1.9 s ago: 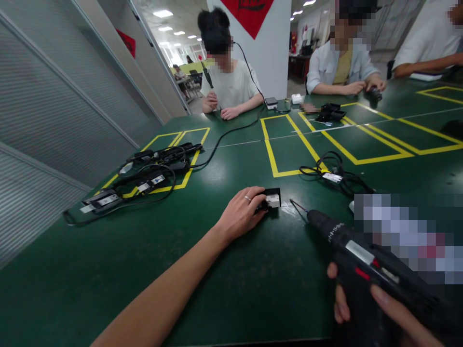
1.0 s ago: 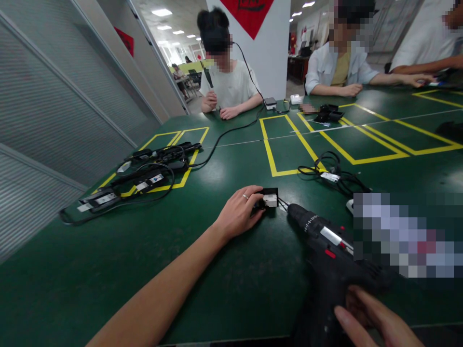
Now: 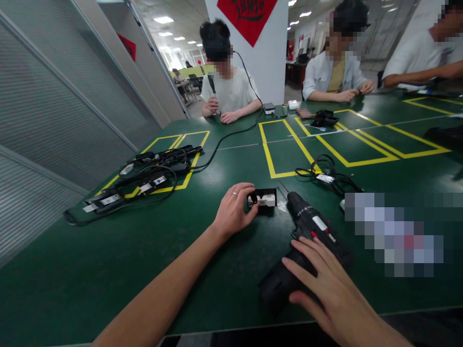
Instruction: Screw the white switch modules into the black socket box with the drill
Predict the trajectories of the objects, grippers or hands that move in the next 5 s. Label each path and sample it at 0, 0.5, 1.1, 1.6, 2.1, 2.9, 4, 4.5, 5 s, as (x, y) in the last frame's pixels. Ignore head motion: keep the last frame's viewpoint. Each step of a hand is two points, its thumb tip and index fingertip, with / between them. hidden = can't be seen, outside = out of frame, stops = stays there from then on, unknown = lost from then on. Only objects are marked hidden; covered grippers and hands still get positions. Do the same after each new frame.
white switch module: (265, 200) (262, 204) (256, 201) (258, 200) (259, 197) (257, 200) (258, 202) (263, 196) (269, 192)
small black clip: (250, 200) (228, 196) (210, 214) (195, 229) stops
left hand: (256, 204)/(256, 191) (224, 203)/(233, 191) (182, 235)/(203, 220) (234, 270)/(242, 250) (232, 264)/(242, 252) (236, 261)/(242, 248) (259, 211)/(258, 194) (259, 216)/(256, 193) (260, 203)/(258, 191)
right hand: (299, 289)/(284, 262) (277, 232)/(271, 211) (264, 209)/(260, 196) (265, 208)/(262, 197) (265, 208)/(262, 195) (265, 208)/(262, 195) (264, 208)/(259, 195) (268, 204)/(265, 192) (274, 200)/(274, 186)

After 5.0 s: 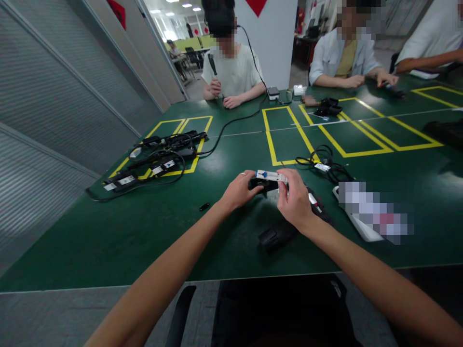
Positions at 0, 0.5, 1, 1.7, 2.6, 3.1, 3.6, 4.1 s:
black socket box: (263, 184) (166, 205) (169, 213) (174, 226) stops
white switch module: (271, 176) (269, 178) (248, 191) (153, 230) (160, 223) (163, 224) (166, 225) (162, 234)
small black clip: (204, 206) (204, 206) (204, 206) (204, 206) (204, 206) (204, 206) (202, 208) (182, 214)
left hand: (261, 186)/(260, 176) (163, 209)/(160, 206) unknown
right hand: (274, 184)/(275, 171) (272, 184)/(271, 172) (254, 196)/(250, 188) (211, 227)/(202, 210) (217, 228)/(212, 218) (216, 229)/(213, 219) (209, 216)/(208, 207) (186, 222)/(186, 215)

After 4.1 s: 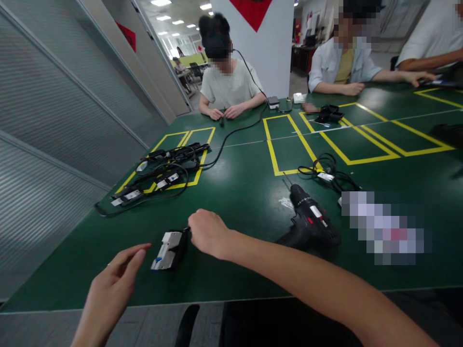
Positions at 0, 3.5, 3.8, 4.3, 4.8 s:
black socket box: (177, 252) (177, 244) (177, 247) (212, 249) (237, 221)
white switch module: (166, 251) (167, 248) (170, 249) (203, 250) (237, 223)
left hand: (147, 251)/(150, 246) (160, 246)/(163, 243) (166, 246)/(166, 243) (205, 253)/(210, 235) (241, 225)/(240, 211)
right hand: (189, 238)/(189, 231) (170, 246)/(181, 237) (174, 248)/(179, 242) (204, 263)/(208, 254) (252, 307)/(244, 302)

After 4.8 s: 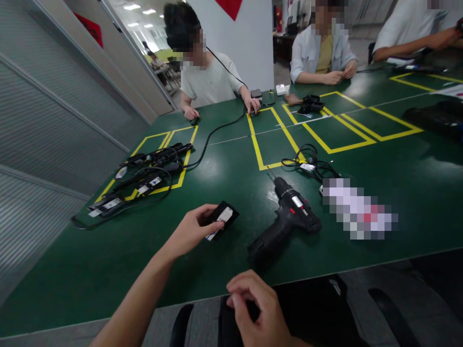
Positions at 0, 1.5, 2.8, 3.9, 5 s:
black cordless drill: (290, 211) (290, 212) (328, 274) (329, 251) (323, 246)
black socket box: (219, 220) (252, 195) (252, 195) (253, 198) (255, 194)
white switch module: (220, 222) (253, 199) stops
left hand: (224, 223)/(224, 210) (281, 256)/(275, 225) outside/(296, 300) (253, 210)/(251, 192) (250, 200)/(254, 189)
right hand: (237, 301)/(227, 298) (298, 257)/(292, 245) (313, 277)/(304, 249) (322, 259)/(306, 242) (320, 246)/(301, 243)

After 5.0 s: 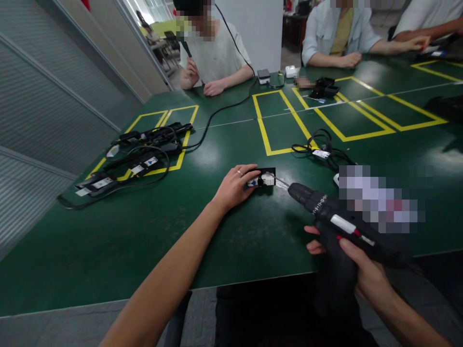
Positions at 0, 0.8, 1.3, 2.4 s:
black cordless drill: (340, 236) (339, 245) stops
right hand: (339, 236)/(316, 232) (336, 250)/(322, 241) (334, 254)/(320, 250) (335, 253)/(322, 249)

